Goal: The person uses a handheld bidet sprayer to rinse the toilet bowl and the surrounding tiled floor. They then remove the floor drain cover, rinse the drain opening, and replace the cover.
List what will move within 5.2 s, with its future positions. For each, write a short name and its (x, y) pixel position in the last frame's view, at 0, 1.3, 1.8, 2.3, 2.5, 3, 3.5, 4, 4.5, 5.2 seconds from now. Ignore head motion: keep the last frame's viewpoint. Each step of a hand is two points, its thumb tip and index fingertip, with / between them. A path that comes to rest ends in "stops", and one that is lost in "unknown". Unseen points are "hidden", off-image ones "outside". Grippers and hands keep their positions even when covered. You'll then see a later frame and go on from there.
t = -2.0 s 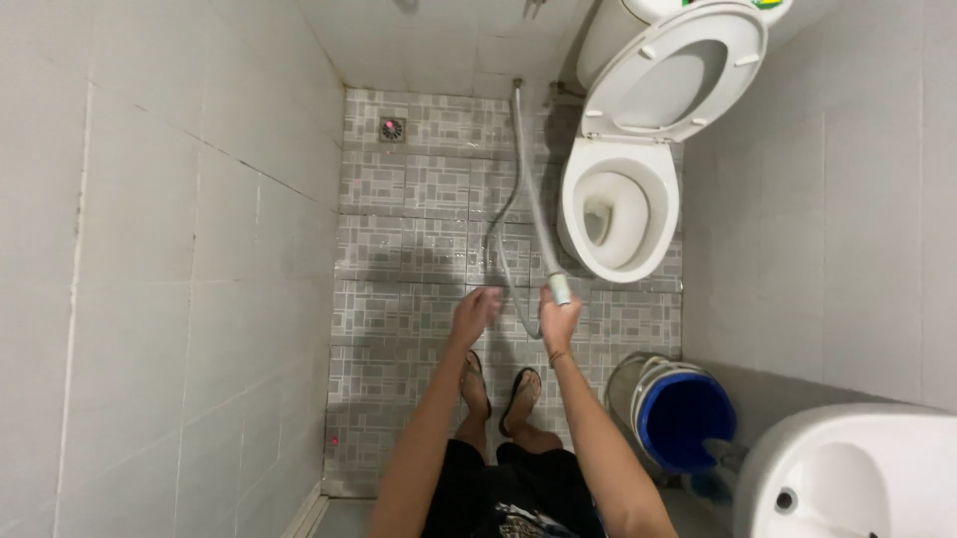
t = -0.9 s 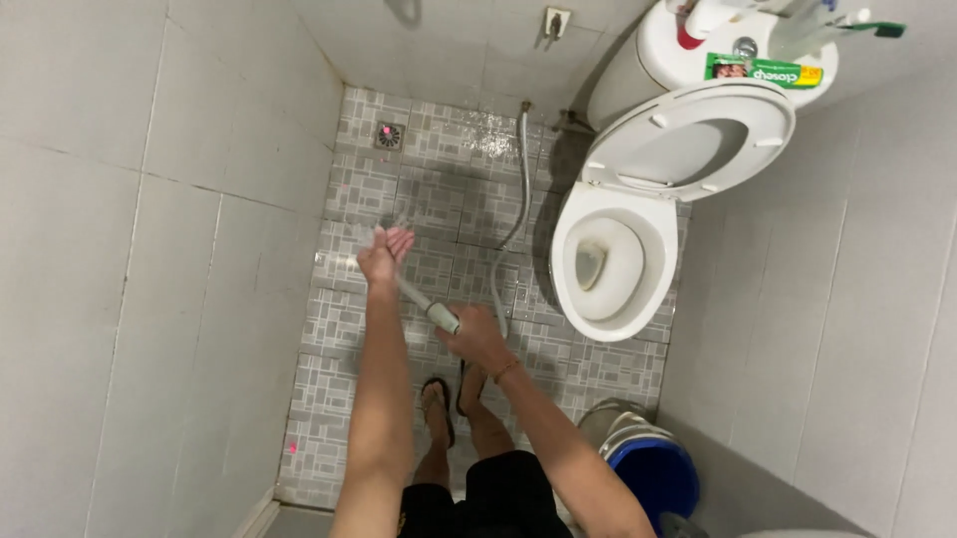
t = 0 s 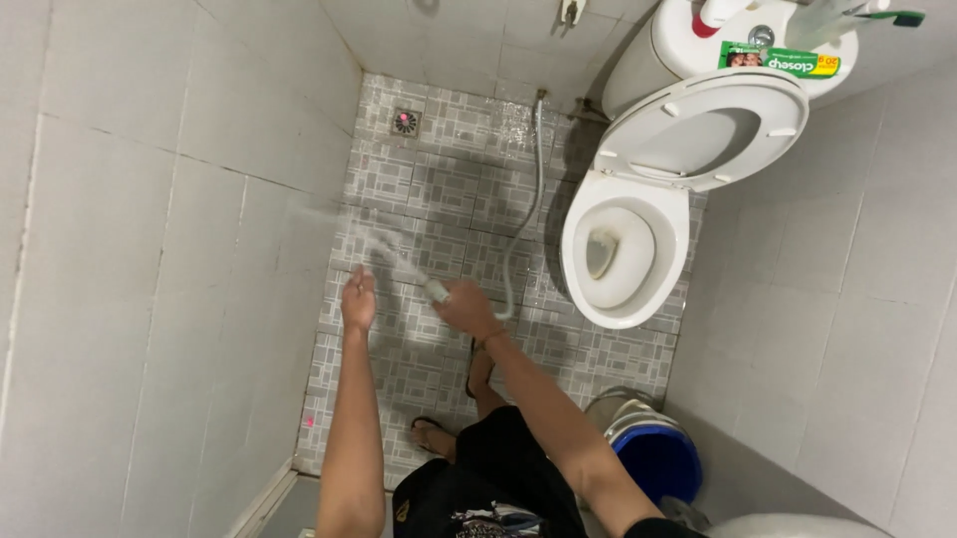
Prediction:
white handheld bidet sprayer with hose: (438, 293) (606, 295) (637, 383) (535, 302) (478, 271) (370, 246) (296, 232) (283, 220) (303, 193) (394, 215)
left hand: (368, 271)/(362, 265) (465, 308)/(468, 306) (486, 335)/(488, 335) (529, 333)/(530, 290) (490, 278)/(489, 261) (380, 260)/(377, 263) (324, 243)/(320, 251) (306, 232)/(301, 244) (324, 205)/(326, 202) (369, 172)/(379, 174)
right hand: (431, 302)/(445, 307) (591, 288)/(582, 301) (638, 364)/(635, 372) (543, 276)/(548, 296) (493, 246)/(505, 243) (381, 187)/(381, 208) (328, 172)/(333, 185) (304, 168)/(316, 186) (305, 150)/(306, 176) (384, 212)/(394, 229)

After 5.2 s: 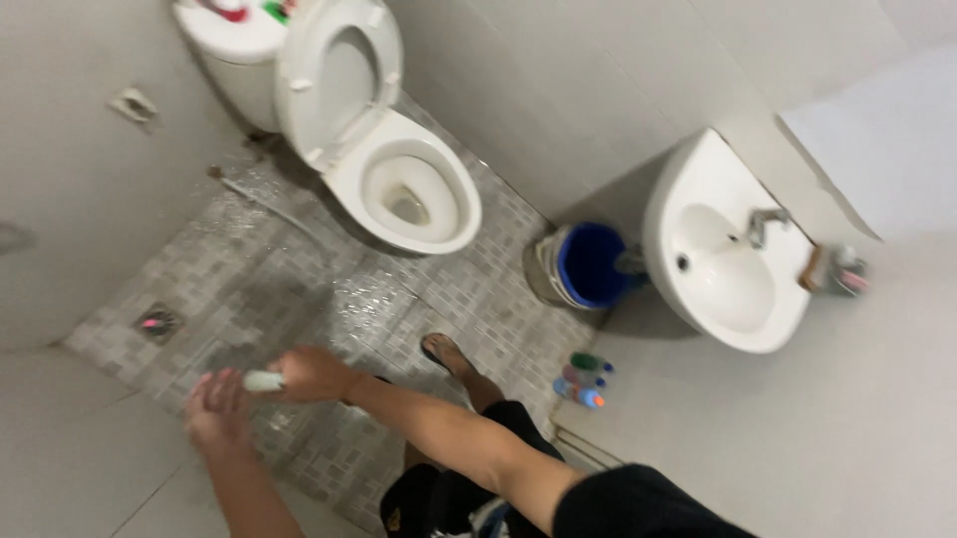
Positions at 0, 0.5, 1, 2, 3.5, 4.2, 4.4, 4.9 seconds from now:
white handheld bidet sprayer with hose: (266, 383) (266, 390) (294, 357) (297, 332) (358, 290) (371, 299) (368, 302) (352, 329)
left hand: (202, 387)/(210, 377) (182, 344)/(203, 336) (200, 328)/(148, 333) (152, 393)/(169, 372) (199, 431)/(212, 418) (246, 532)/(257, 519) (267, 534)/(277, 520) (293, 520)/(303, 510)
right hand: (256, 392)/(280, 388) (262, 408)/(283, 399) (299, 372)/(298, 365) (296, 357)/(307, 357) (348, 308)/(362, 309) (365, 314)/(376, 317) (361, 320)/(374, 323) (350, 346)/(355, 344)

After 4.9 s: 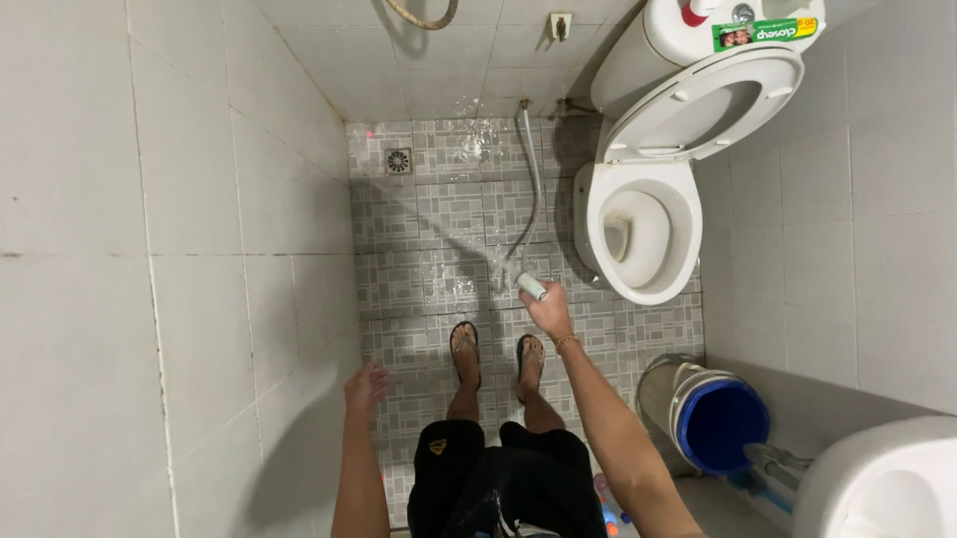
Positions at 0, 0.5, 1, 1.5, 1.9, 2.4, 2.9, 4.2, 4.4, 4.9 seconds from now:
white handheld bidet sprayer with hose: (532, 287) (557, 282) (597, 284) (648, 206) (644, 113) (649, 31) outside hidden hidden hidden
left hand: (373, 364)/(379, 365) (373, 362)/(380, 363) (379, 361)/(385, 363) (410, 328)/(416, 330) (418, 308)/(425, 309) (435, 296)/(439, 302) (442, 283)/(446, 291) (395, 198)/(395, 200) (393, 187)/(393, 186) (389, 183)/(383, 169)
right hand: (520, 296)/(523, 298) (544, 288)/(549, 293) (577, 280)/(579, 287) (645, 198)/(646, 193) (630, 118)/(629, 113) (638, 43)/(653, 14) outside (483, 173)/(479, 171) (437, 187)/(434, 180) (409, 180)/(410, 170)

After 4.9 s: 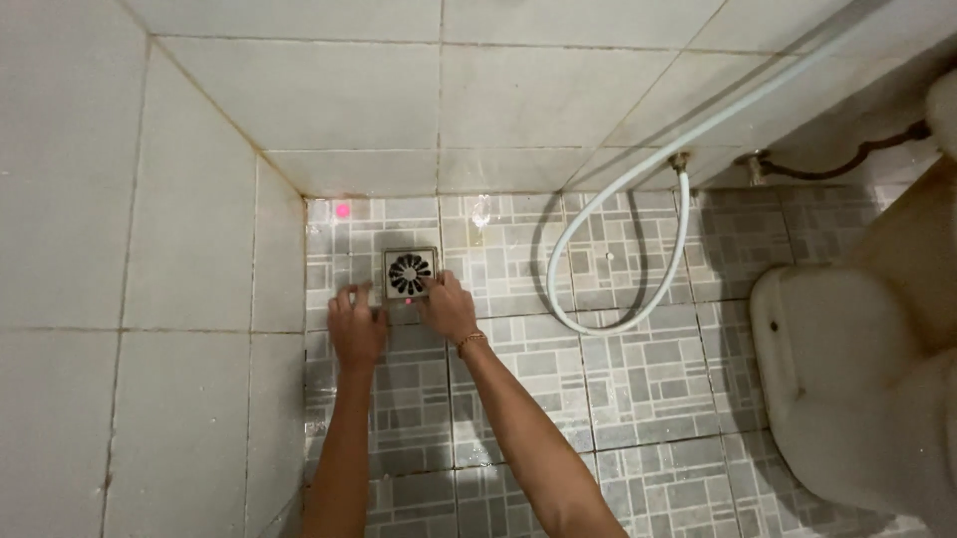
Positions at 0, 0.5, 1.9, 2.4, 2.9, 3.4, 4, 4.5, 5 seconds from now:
square slotted metal drain cover: (410, 273) (410, 277) (466, 268) (465, 277) (461, 284) (461, 289) (454, 289) (456, 289) (447, 291)
left hand: (382, 315)/(371, 289) (384, 316)/(370, 290) (390, 284)/(389, 286) (414, 283)/(413, 282) (429, 269)/(420, 268) (441, 296)/(441, 296) (429, 296)/(432, 296) (436, 294)/(435, 296) (421, 292)/(425, 296)
right hand: (420, 307)/(422, 287) (421, 298)/(423, 290) (476, 281)/(477, 283) (477, 287)/(476, 295) (479, 290)/(479, 289) (477, 316)/(468, 300) (439, 301)/(453, 265) (448, 290)/(451, 286) (468, 288)/(478, 284)

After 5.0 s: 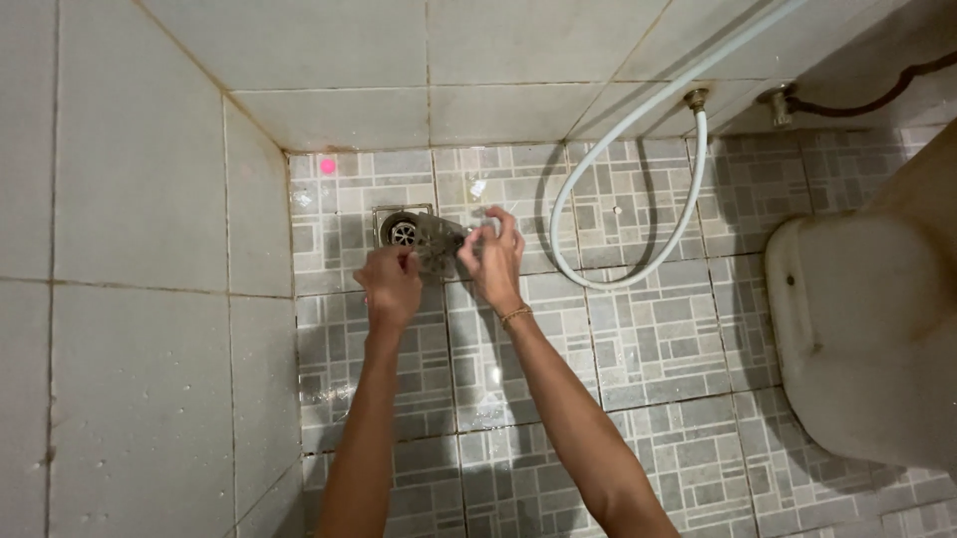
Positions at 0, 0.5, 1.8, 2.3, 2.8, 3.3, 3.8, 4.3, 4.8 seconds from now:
square slotted metal drain cover: (437, 247) (362, 238) (337, 247) (348, 267) (344, 267) (380, 257) (372, 238) (394, 236) (355, 244)
dark clump of hair: (458, 242) (478, 226) (463, 248) stops
left hand: (412, 253)/(415, 257) (340, 256)/(342, 258) (321, 274)/(322, 276) (333, 293)/(333, 295) (328, 289)/(329, 291) (359, 274)/(357, 275) (357, 263)/(355, 264) (371, 255)/(371, 257) (339, 267)/(339, 268)
right hand: (462, 248)/(473, 244) (488, 228)/(496, 229) (470, 236)/(475, 232) (415, 252)/(414, 242) (373, 254)/(374, 243) (394, 252)/(400, 248) (426, 247)/(429, 243) (394, 243)/(399, 244) (458, 241)/(461, 240)

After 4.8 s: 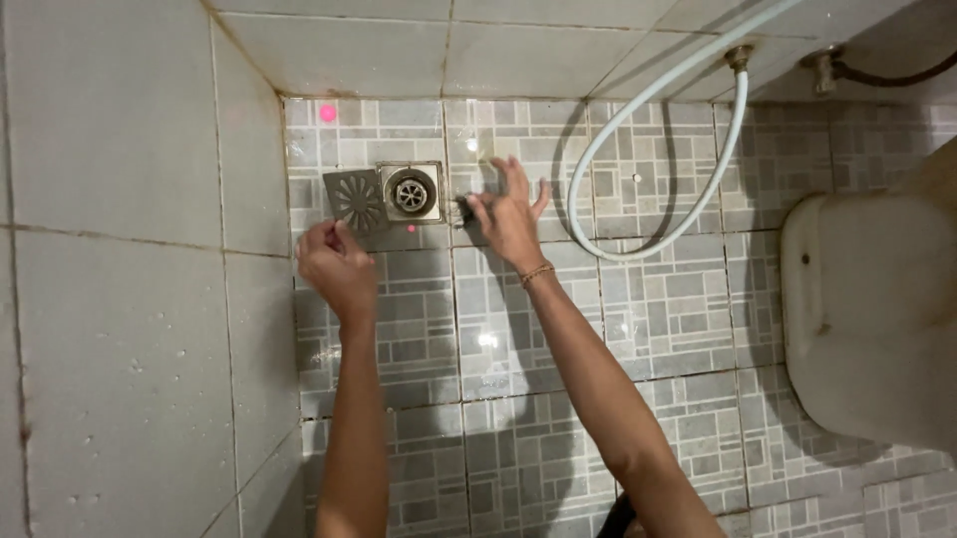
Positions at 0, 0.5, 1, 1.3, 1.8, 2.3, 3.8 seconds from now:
square slotted metal drain cover: (356, 202) (357, 209) (358, 246) (366, 261) (372, 266) (386, 264) (407, 280)
left hand: (338, 226)/(338, 227) (340, 234)/(338, 234) (342, 271)/(341, 273) (349, 285)/(349, 286) (355, 289)/(358, 292) (369, 290)/(369, 291) (376, 284)/(366, 275)
right hand: (465, 203)/(468, 202) (521, 209)/(509, 189) (438, 218)/(427, 201) (431, 213)/(421, 202) (431, 200)/(423, 192) (431, 202)/(423, 197) (433, 177)/(436, 175)

